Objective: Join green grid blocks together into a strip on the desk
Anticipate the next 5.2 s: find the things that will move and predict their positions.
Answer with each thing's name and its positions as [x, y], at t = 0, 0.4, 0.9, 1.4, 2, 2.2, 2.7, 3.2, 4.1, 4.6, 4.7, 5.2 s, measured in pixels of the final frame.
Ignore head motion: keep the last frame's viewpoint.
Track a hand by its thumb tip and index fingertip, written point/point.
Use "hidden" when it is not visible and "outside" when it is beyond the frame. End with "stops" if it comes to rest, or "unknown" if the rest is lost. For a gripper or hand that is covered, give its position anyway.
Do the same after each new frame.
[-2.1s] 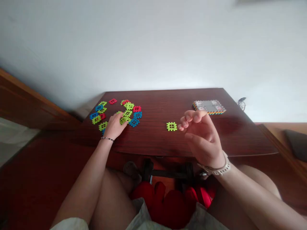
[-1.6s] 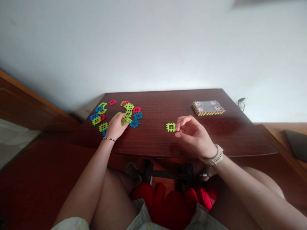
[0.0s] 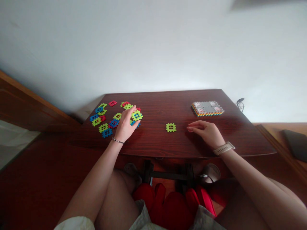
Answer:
green grid block: [137, 116] [150, 119] [160, 125] [161, 125] [161, 125] [161, 125] [161, 126] [162, 128] stops
left hand: [138, 120]/[137, 106] [150, 124]/[152, 110] [160, 129]/[164, 114] [161, 129]/[165, 115] [161, 130]/[166, 115] [161, 130]/[166, 115] [162, 130]/[166, 115] [162, 132]/[167, 117] [164, 132]/[168, 130] stops
right hand: [188, 128]/[189, 127] [188, 122]/[189, 130] [188, 131]/[187, 120] [192, 134]/[191, 115] [189, 132]/[189, 115] [189, 124]/[186, 115] [184, 121]/[183, 119] [187, 127]/[179, 122] [175, 132]/[172, 124] [176, 131]/[170, 127] stops

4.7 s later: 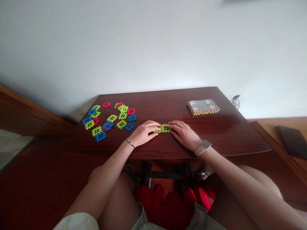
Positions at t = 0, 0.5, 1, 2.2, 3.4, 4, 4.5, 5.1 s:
left hand: [158, 133]/[162, 131] [158, 133]/[162, 132] [159, 133]/[162, 132] [158, 133]/[164, 132] [144, 128]/[145, 131] [123, 126]/[125, 127] [118, 125]/[119, 121] [121, 126]/[120, 119]

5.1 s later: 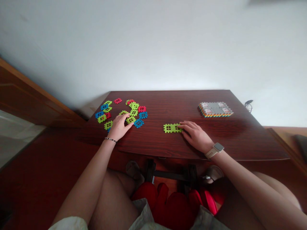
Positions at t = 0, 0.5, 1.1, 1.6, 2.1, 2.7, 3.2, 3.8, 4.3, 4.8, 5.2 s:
green grid block: [130, 119] [131, 119] [133, 118] [141, 120] [154, 125] [159, 129] stops
left hand: [132, 122]/[131, 115] [132, 122]/[131, 115] [134, 122]/[134, 115] [142, 123]/[143, 116] [154, 128]/[157, 122] [159, 131]/[164, 126] [160, 132]/[164, 127] stops

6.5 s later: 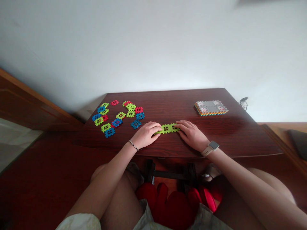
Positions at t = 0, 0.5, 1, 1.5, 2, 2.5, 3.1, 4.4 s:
left hand: [160, 133]/[164, 132] [159, 133]/[164, 133] [159, 135]/[165, 132] [160, 134]/[164, 131] [158, 134]/[164, 131] [159, 134]/[164, 132] [158, 134]/[164, 130] [109, 129]/[108, 123]

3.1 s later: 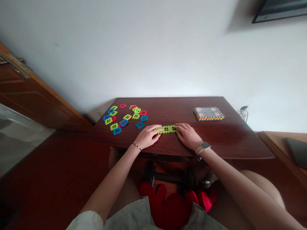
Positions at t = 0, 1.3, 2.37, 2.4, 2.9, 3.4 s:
left hand: [159, 134]/[165, 131] [117, 128]/[116, 123] stops

